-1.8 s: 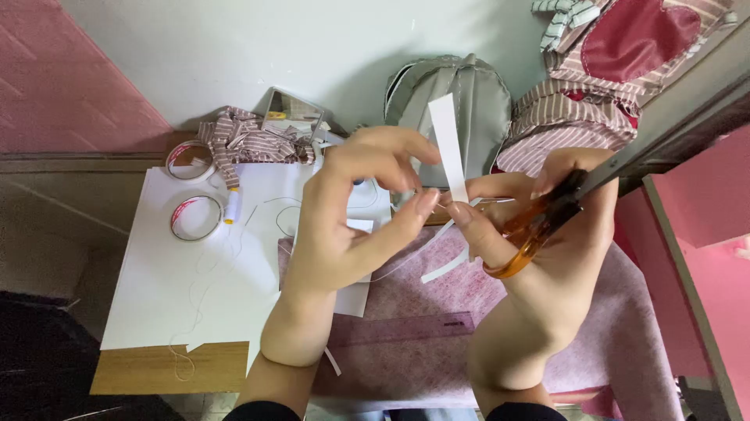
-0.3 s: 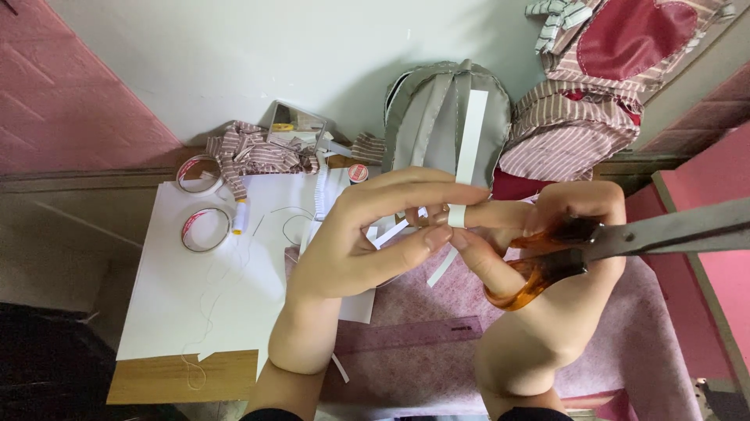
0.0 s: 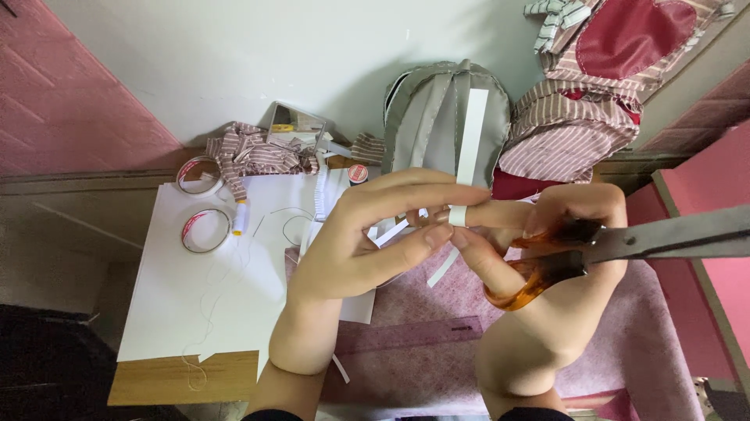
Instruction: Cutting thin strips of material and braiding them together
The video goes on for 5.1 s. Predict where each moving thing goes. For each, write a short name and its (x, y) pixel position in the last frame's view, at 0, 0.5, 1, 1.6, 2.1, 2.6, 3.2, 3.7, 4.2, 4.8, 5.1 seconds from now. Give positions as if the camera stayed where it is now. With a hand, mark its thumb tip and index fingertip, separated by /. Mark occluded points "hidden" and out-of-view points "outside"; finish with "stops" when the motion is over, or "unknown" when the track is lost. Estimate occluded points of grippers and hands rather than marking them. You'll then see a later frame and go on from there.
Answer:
orange-handled scissors: (602, 244) (610, 243) (598, 246) (594, 249) (588, 247) (579, 246) (568, 214) (599, 208) (636, 219) (639, 209) (649, 220)
thin white paper strip: (457, 215) (461, 217) (457, 216) (454, 219) (452, 218) (446, 219) (427, 212) (414, 238) (429, 264) (450, 268) (443, 252)
left hand: (448, 231)/(479, 196) (443, 226)/(482, 197) (447, 228)/(481, 196) (446, 231)/(480, 199) (447, 229)/(480, 198) (442, 228)/(475, 198) (428, 216)/(433, 169) (407, 212)/(396, 153) (429, 245)/(432, 175) (449, 245)/(463, 200) (406, 221)/(378, 153)
right hand: (454, 227)/(547, 224) (457, 230)/(555, 224) (454, 229)/(548, 226) (451, 235)/(540, 223) (450, 233)/(541, 224) (449, 233)/(531, 225) (448, 228)/(522, 218) (474, 215)/(560, 203) (479, 205)/(585, 219) (498, 188)/(600, 203) (489, 210)/(594, 214)

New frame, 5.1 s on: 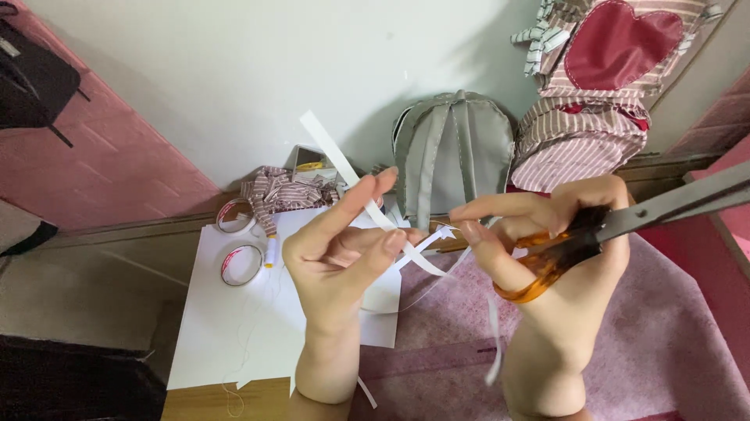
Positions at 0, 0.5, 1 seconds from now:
orange-handled scissors: (612, 225) (569, 240) (581, 247)
thin white paper strip: (431, 268) (432, 265) (414, 242)
left hand: (400, 242)/(368, 185) (401, 239)/(371, 184) (421, 248)/(384, 194)
right hand: (469, 227)/(559, 223) (442, 247)/(528, 240) (445, 246)/(531, 238)

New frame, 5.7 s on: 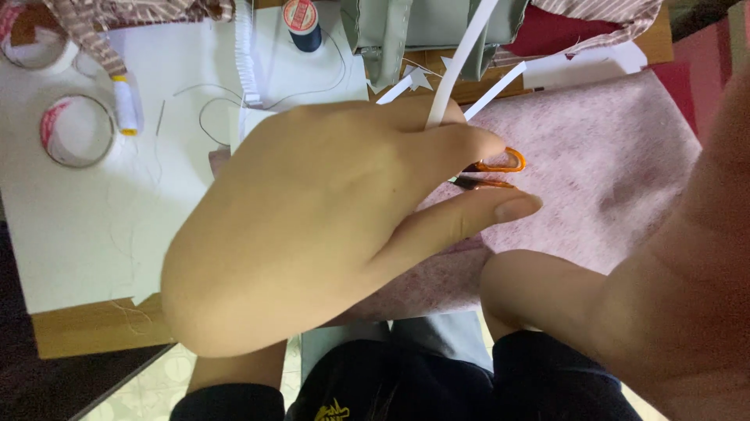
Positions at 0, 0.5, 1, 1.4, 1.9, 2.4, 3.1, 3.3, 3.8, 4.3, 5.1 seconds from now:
thin white paper strip: (455, 68) (462, 70) (370, 261) (339, 269) (319, 273) (338, 252) (370, 224) (369, 222) (371, 220) (377, 221) (388, 240)
thin white paper strip: hidden hidden (218, 199) (218, 199) (218, 199) (218, 199) (218, 199) (218, 199) (216, 189) (200, 208) (340, 161)
left hand: (515, 209)/(485, 168) (529, 208)/(486, 167) (310, 97)/(322, 75) (319, 145)/(320, 99) (343, 155)/(350, 102) (348, 149)/(340, 102) (106, 82)/(100, 100) (121, 87)/(99, 92) (117, 92)/(90, 96) (96, 73)/(99, 86) (339, 160)/(350, 157)

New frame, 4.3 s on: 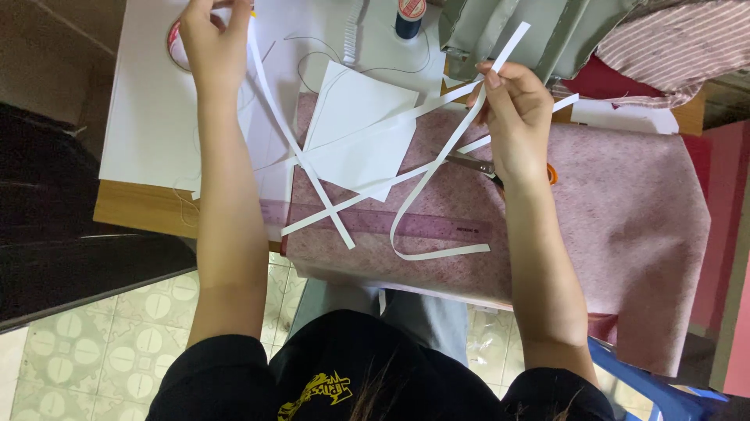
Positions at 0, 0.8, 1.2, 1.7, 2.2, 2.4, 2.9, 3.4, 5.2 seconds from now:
thin white paper strip: (429, 175) (435, 191) (430, 190) (445, 189) (484, 204) (543, 202) (581, 218) (574, 199) (527, 200)
thin white paper strip: (285, 129) (415, 118) (415, 125) (438, 124) (489, 169) (539, 213) (570, 215) (576, 208) (436, 133)
thin white paper strip: (422, 170) (422, 170) (422, 170) (422, 170) (422, 170) (422, 170) (422, 170) (440, 159) hidden
left hand: outside/(244, 9) (423, 108)/(428, 112) (428, 115)/(432, 119) (419, 113)/(433, 114) (413, 119)/(410, 104) (413, 114)/(414, 110) (344, 196)/(337, 184) (316, 227)/(310, 214) (118, 187)/(50, 159)
right hand: (490, 76)/(484, 70) (456, 94)/(449, 91) (448, 99)/(449, 65) (486, 87)/(479, 84) (623, 100)/(613, 113) (721, 115)/(718, 129) (736, 141)/outside outside (573, 67)/(557, 76)

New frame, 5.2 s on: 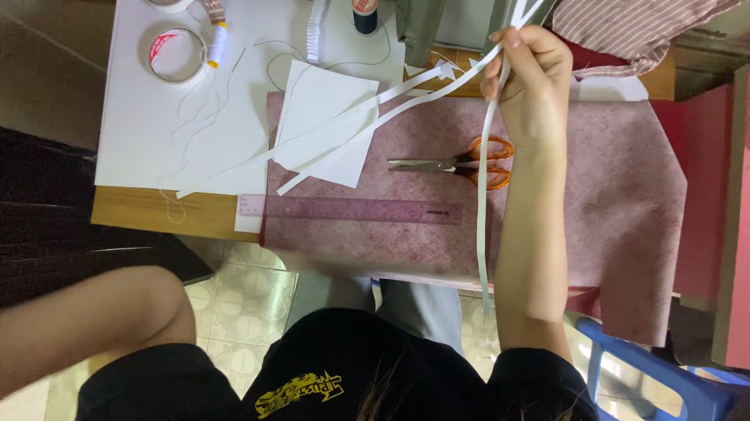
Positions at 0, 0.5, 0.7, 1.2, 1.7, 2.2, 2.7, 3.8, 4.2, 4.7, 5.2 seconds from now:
thin white paper strip: (483, 170) (468, 178) (463, 171) (449, 166) (452, 164) (473, 156) (467, 163) (466, 175) (465, 170) (479, 175) (456, 160)
thin white paper strip: (393, 113) (409, 100) (404, 86) (389, 50) (412, 40) (403, 106) (436, 66) (438, 135) (436, 134) (427, 137) (415, 141)
thin white paper strip: hidden (417, 166) (413, 176) (398, 171) (411, 167) (428, 164) (443, 163) (418, 171) (406, 170) (392, 170) (375, 166)
left hand: (84, 168)/(20, 142) (437, 49)/(432, 43) (420, 56)/(416, 51) (406, 49)/(396, 33) (405, 49)/(399, 23) (414, 69)/(427, 81) (417, 68)/(423, 68) (442, 94)/(431, 87) (441, 93)/(429, 77) (434, 90)/(415, 80) (432, 80)/(414, 78)
right hand: (506, 34)/(494, 45) (433, 71)/(427, 71) (416, 78)/(415, 81) (407, 80)/(400, 94) (420, 70)/(418, 79) (451, 52)/(448, 58) (466, 49)/(455, 50) (447, 55)/(446, 61) (445, 53)/(445, 63) (436, 60)/(435, 72) (433, 64)/(430, 74)

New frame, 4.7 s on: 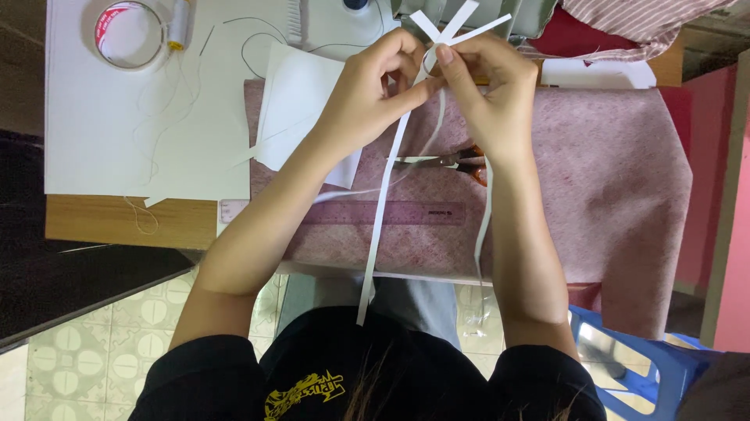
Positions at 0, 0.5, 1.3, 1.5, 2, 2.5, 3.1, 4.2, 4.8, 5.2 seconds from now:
thin white paper strip: (489, 181) (465, 165) (474, 169) (470, 169) (415, 163) (358, 191) (352, 172) (365, 164) (412, 82) (410, 81)
thin white paper strip: (431, 138) (418, 144) (464, 180) (459, 175) (477, 185) (453, 187) (470, 173) (484, 152) (481, 106) (470, 172)
thin white paper strip: (388, 170) (369, 165) (383, 160) (383, 157) (374, 151) (355, 180) (344, 169) (354, 170) (398, 166) (415, 173)
left hand: (440, 85)/(418, 74) (438, 74)/(417, 71) (413, 70)/(445, 90) (425, 80)/(448, 92) (426, 52)/(457, 91) (436, 70)/(437, 92) (428, 74)/(452, 75) (437, 85)/(460, 81) (441, 87)/(444, 44) (439, 82)/(444, 79)
right hand: (442, 49)/(440, 63) (440, 55)/(436, 66) (454, 44)/(446, 50) (450, 50)/(443, 54) (455, 46)/(447, 50) (454, 46)/(447, 41) (460, 45)/(453, 45) (469, 47)/(463, 51) (462, 54)/(457, 53) (457, 57)/(455, 60)

